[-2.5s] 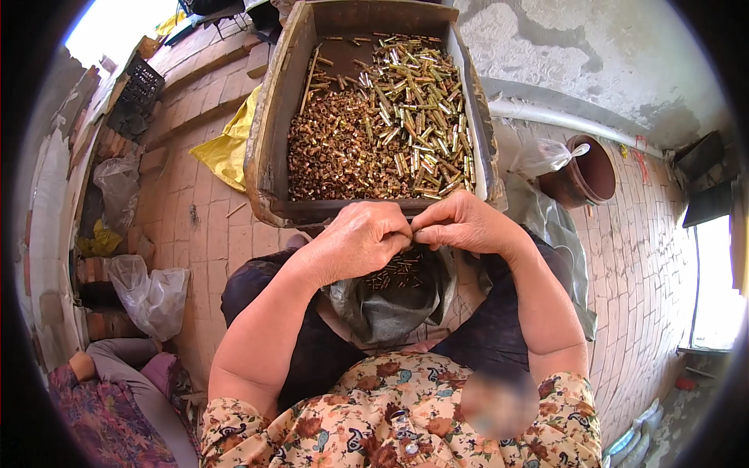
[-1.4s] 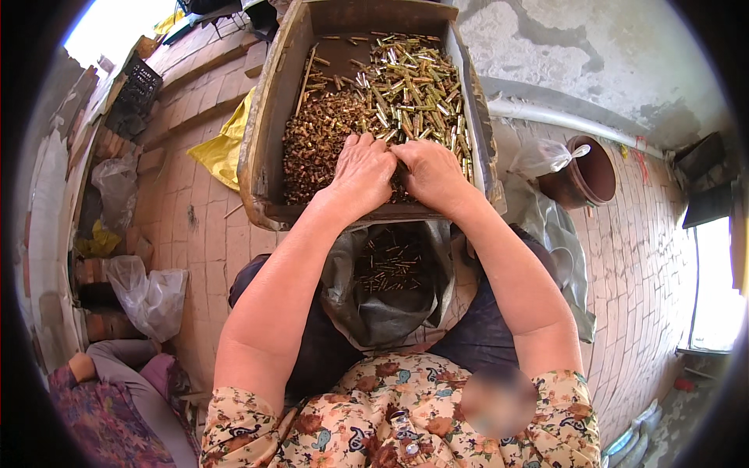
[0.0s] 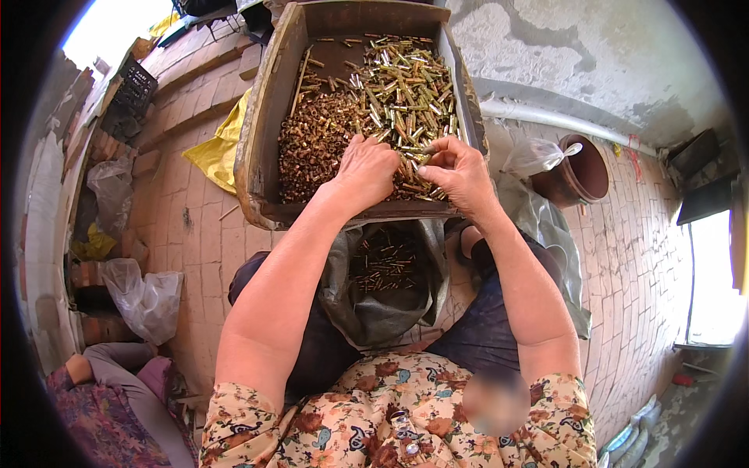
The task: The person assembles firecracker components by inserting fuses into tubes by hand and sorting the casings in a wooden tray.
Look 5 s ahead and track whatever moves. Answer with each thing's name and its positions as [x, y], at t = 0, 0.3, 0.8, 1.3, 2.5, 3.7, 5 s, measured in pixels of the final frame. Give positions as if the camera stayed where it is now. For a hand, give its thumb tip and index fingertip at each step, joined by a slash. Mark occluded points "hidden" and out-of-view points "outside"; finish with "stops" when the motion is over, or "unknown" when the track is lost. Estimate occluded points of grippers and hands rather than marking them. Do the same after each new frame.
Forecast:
brass tube: [424, 160] [427, 165] [414, 165] [419, 159] [413, 156] [409, 165] [402, 265]
left hand: [381, 171]/[388, 170] [384, 173]/[388, 173] [386, 176]/[389, 175] [396, 166]/[396, 164] [399, 157]/[401, 156] [396, 164]/[399, 163] [393, 209]/[394, 212]
right hand: [423, 171]/[426, 155] [428, 170]/[433, 162] [421, 171]/[422, 163] [427, 165]/[427, 164] [429, 159]/[426, 162] [425, 164]/[421, 168] [417, 200]/[412, 202]

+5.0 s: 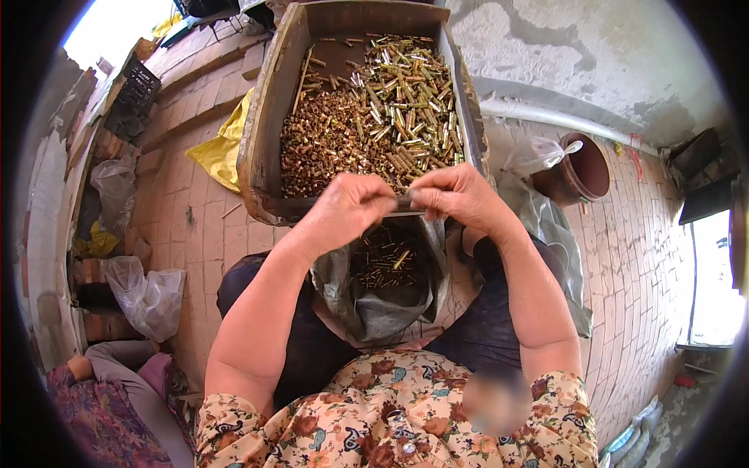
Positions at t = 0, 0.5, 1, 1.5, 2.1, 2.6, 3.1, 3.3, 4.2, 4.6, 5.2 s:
left hand: [393, 204]/[394, 207] [378, 162]/[377, 157] [375, 164]/[381, 160] [368, 164]/[375, 165] [364, 163]/[372, 162] [360, 166]/[370, 164] [397, 165]/[397, 158] [399, 161]/[400, 155] [401, 173]/[400, 165] [396, 165]/[396, 162] [392, 156]/[395, 153]
right hand: [417, 195]/[412, 197] [401, 166]/[399, 159] [406, 171]/[403, 168] [400, 175]/[401, 168] [399, 168]/[397, 153] [396, 164]/[396, 152] [420, 156]/[419, 146] [419, 155]/[417, 146] [420, 156]/[418, 148] [421, 153]/[420, 146] [423, 153]/[425, 147]

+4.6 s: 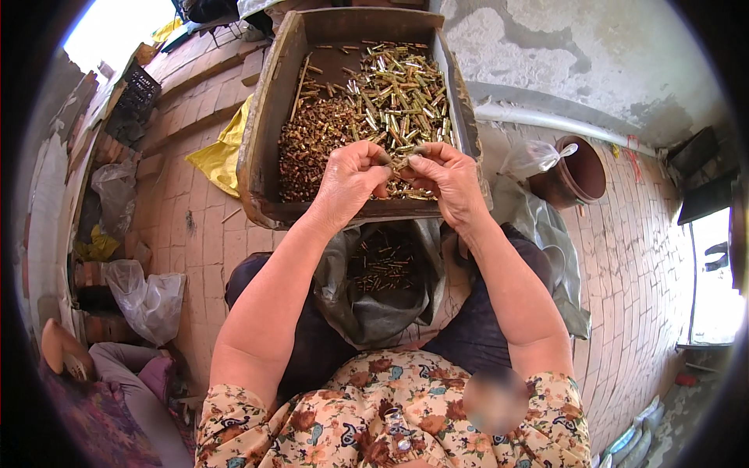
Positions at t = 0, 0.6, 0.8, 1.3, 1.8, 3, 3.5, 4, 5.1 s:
left hand: [390, 171]/[390, 167] [386, 162]/[389, 159] [384, 159]/[388, 158] [382, 159]/[386, 158] [387, 168]/[390, 167] [384, 181]/[384, 175] [384, 187]/[389, 184] [389, 164]/[394, 163] [386, 176]/[388, 171]
right hand: [414, 158]/[414, 151] [416, 158]/[418, 153] [418, 157]/[420, 154] [412, 161]/[413, 160] [413, 166]/[412, 165] [414, 175]/[411, 167] [418, 174]/[417, 173] [409, 179]/[403, 161] [411, 174]/[406, 160]

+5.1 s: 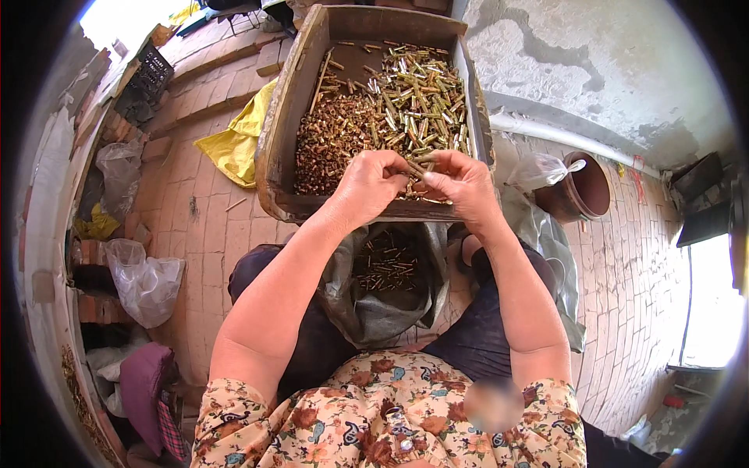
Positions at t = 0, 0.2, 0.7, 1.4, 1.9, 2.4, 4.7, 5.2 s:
left hand: [402, 177]/[404, 172] [407, 174]/[406, 171] [400, 166]/[405, 164] [400, 160]/[401, 159] [399, 165]/[401, 165] [399, 171]/[403, 169] [410, 249]/[403, 246] [412, 220]/[405, 218]
right hand: [427, 177]/[422, 162] [433, 166]/[431, 161] [429, 166]/[428, 164] [435, 164]/[432, 162] [428, 168]/[426, 167] [431, 175]/[428, 174] unknown

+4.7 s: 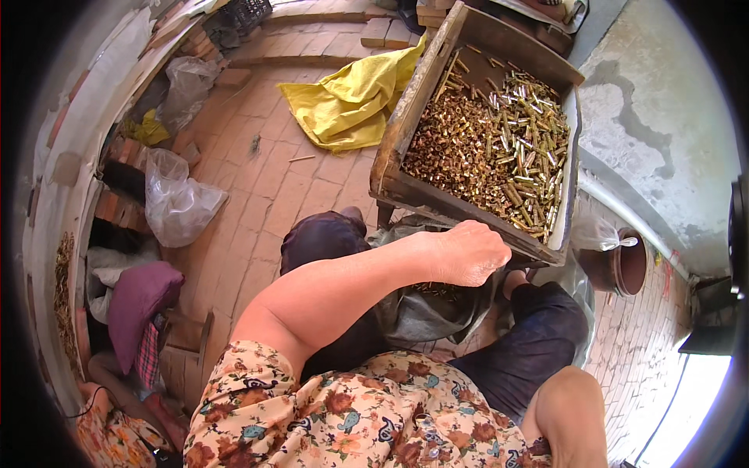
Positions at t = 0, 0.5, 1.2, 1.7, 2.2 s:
left hand: [489, 266]/[483, 260] [502, 240]/[497, 235] [493, 161]/[493, 155] [492, 176]/[493, 176] [499, 176]/[497, 172]

